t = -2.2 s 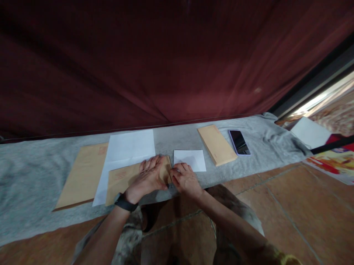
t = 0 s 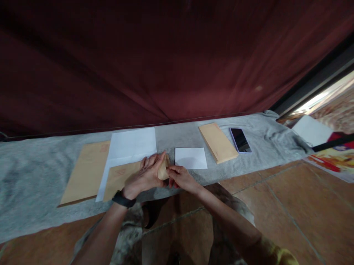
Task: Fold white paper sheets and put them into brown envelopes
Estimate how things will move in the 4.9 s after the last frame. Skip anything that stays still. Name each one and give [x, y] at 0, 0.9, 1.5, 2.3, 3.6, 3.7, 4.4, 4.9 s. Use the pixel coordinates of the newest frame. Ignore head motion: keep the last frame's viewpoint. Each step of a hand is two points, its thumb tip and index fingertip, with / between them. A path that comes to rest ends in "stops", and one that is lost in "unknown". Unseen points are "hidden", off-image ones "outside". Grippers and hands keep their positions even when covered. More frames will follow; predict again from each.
brown envelope: [136, 177] [138, 176] [140, 176] [141, 175] [141, 172] [142, 172] [147, 169] [147, 170]
folded white paper: [191, 158] [190, 158] [190, 159] [190, 159] [183, 161] [183, 161] [180, 164] [178, 165]
left hand: [164, 183]/[164, 153] [166, 182]/[165, 151] [167, 181]/[167, 151] [168, 176]/[165, 149] [169, 178]/[166, 148] [170, 178]/[167, 149] [173, 180]/[173, 151] [172, 180]/[174, 152]
right hand: [167, 172]/[164, 178] [178, 168]/[179, 154] [185, 160]/[185, 149] [197, 161]/[203, 154] unknown

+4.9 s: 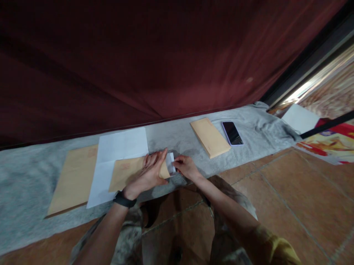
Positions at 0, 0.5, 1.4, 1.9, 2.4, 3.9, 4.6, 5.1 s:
brown envelope: [139, 172] [140, 171] [141, 171] [141, 172] [141, 172] [148, 169] [177, 146] [177, 144]
right hand: [173, 164]/[172, 165] [170, 166]/[169, 169] [169, 166]/[167, 169] [170, 165]/[168, 168] [171, 165]/[169, 169] [172, 156]/[172, 159] [187, 158]/[188, 159] [186, 165]/[186, 164]

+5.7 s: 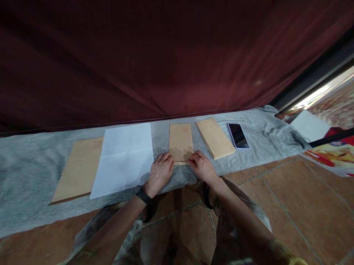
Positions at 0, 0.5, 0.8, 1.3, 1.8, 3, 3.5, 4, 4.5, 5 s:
left hand: [173, 162]/[173, 165] [184, 175]/[189, 167] [191, 183]/[188, 166] [181, 181]/[182, 164] [186, 183]/[178, 165] [178, 180]/[179, 165] [181, 179]/[181, 165] [184, 177]/[184, 163] [181, 174]/[178, 162] [181, 175]/[175, 160]
right hand: [190, 161]/[190, 162] [190, 161]/[190, 163] [189, 161]/[188, 162] [181, 177]/[178, 165] [187, 174]/[184, 164] [180, 179]/[177, 167] [182, 176]/[181, 165] [186, 174]/[187, 162] [189, 174]/[191, 161] [190, 174]/[192, 161]

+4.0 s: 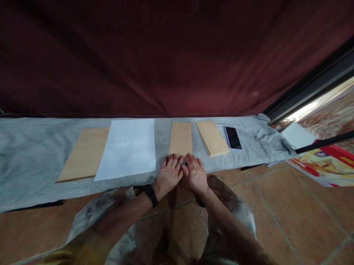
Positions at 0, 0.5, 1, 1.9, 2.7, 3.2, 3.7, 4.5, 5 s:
left hand: [182, 169]/[183, 157] [180, 167]/[177, 155] [179, 168]/[175, 153] [182, 171]/[175, 156] [179, 171]/[171, 157] [177, 168]/[171, 156] [180, 168]/[182, 157] [177, 169]/[180, 157] [179, 169]/[179, 158]

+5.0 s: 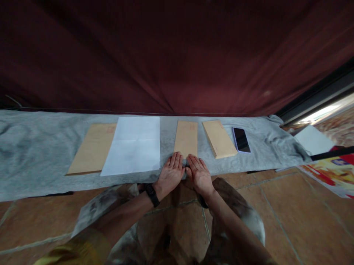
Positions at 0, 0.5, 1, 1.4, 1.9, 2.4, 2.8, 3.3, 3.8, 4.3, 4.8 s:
brown envelope: [186, 139] [187, 139] [187, 139] [187, 137] [193, 131] [188, 139] stops
left hand: [183, 169]/[184, 157] [177, 160]/[179, 152] [176, 154]/[173, 142] [182, 152]/[179, 143] [181, 141]/[178, 138] [184, 153]/[179, 144] [177, 155]/[177, 145] [174, 154]/[178, 148] [190, 173]/[188, 160] [187, 174]/[183, 161] [185, 172]/[182, 161]
right hand: [187, 169]/[186, 158] [190, 168]/[190, 158] [190, 165]/[188, 157] [190, 164]/[189, 157] [196, 149]/[193, 158] [191, 154]/[185, 161] [186, 166]/[182, 158] [186, 168]/[183, 158] [193, 168]/[189, 158] [198, 167]/[194, 157] [199, 166]/[197, 156]

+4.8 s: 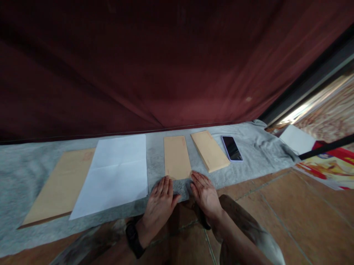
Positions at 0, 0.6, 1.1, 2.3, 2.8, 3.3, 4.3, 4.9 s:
left hand: [178, 195]/[173, 181] [180, 194]/[177, 178] [178, 193]/[174, 179] [175, 170]/[175, 174] [183, 182]/[187, 192] [187, 201]/[184, 181] [180, 198]/[175, 180] [180, 197]/[171, 178]
right hand: [192, 186]/[189, 174] [188, 188]/[184, 176] [192, 185]/[190, 172] [185, 174]/[182, 171] [187, 177]/[186, 175] [191, 176]/[191, 167] [183, 190]/[180, 180] [190, 188]/[187, 180]

